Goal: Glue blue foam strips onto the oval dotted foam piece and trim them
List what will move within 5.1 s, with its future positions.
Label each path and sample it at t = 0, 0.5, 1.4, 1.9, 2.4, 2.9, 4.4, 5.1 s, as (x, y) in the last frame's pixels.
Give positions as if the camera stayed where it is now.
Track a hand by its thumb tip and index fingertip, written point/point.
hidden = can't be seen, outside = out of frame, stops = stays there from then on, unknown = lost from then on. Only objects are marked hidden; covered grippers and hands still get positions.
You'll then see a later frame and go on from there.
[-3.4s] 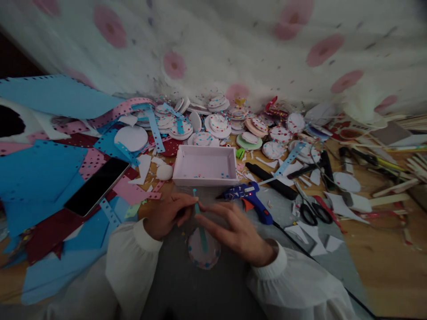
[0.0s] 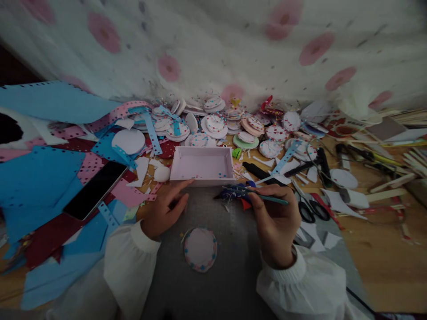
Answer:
teal tweezers: (266, 197) (272, 190) (228, 186) (218, 186) (233, 206) (224, 212) (233, 211) (187, 219)
left hand: (187, 197)/(193, 180) (190, 200)/(189, 194) (188, 200)/(189, 194) (187, 202)/(189, 194) (189, 199)/(188, 176) (193, 210)/(199, 205) (194, 203)/(200, 204) unknown
right hand: (252, 195)/(260, 194) (260, 187)/(270, 189) (223, 182)/(224, 187) (217, 182)/(217, 185) (226, 200)/(228, 205) (222, 209)/(225, 215) (230, 208)/(232, 216) (243, 199)/(256, 204)

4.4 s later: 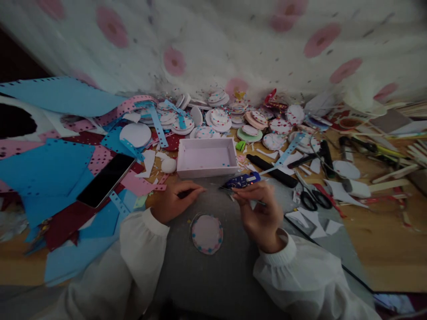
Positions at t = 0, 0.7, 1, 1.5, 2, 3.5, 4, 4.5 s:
teal tweezers: (239, 195) (195, 203) (179, 206) (182, 212) (182, 214) (189, 206) (244, 188) (223, 202)
right hand: (236, 193)/(238, 199) (247, 187)/(260, 191) (248, 195)/(258, 191) (242, 192)/(247, 188) (240, 194)/(241, 178) (194, 202)/(183, 197) (233, 187)/(232, 186) (220, 203)/(220, 203)

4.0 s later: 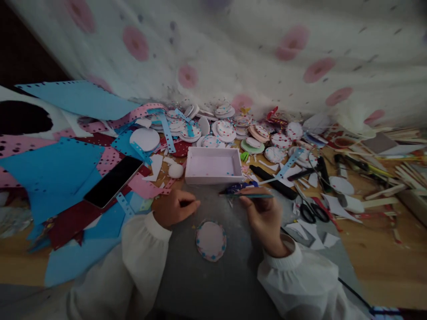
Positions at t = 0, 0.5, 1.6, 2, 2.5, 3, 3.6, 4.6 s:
teal tweezers: (251, 196) (230, 208) (228, 208) (241, 200) (224, 206) (234, 208) (240, 207) (211, 212)
left hand: (200, 203)/(191, 216) (202, 222)/(197, 226) (202, 222)/(199, 227) (203, 202)/(200, 216) (192, 184)/(200, 188) (208, 204)/(209, 202) (206, 204)/(208, 204) (209, 199)/(198, 216)
right hand: (240, 195)/(240, 194) (227, 209)/(227, 209) (225, 211)/(225, 210) (230, 202)/(233, 198) (223, 205)/(221, 211) (231, 210)/(237, 214) (233, 208)/(240, 210) (219, 221)/(210, 221)

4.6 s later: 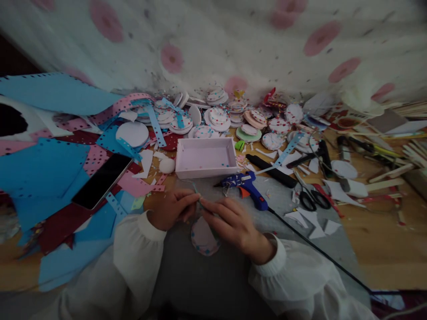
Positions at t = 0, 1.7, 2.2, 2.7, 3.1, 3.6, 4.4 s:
teal tweezers: (202, 209) (183, 223) (184, 221) (194, 212) (203, 206) (220, 203) (220, 204)
right hand: (210, 218)/(201, 219) (240, 194)/(248, 179) (244, 192)/(252, 181) (234, 191)/(234, 183) (212, 214)/(200, 212) (224, 199)/(225, 198) (222, 201)/(221, 200)

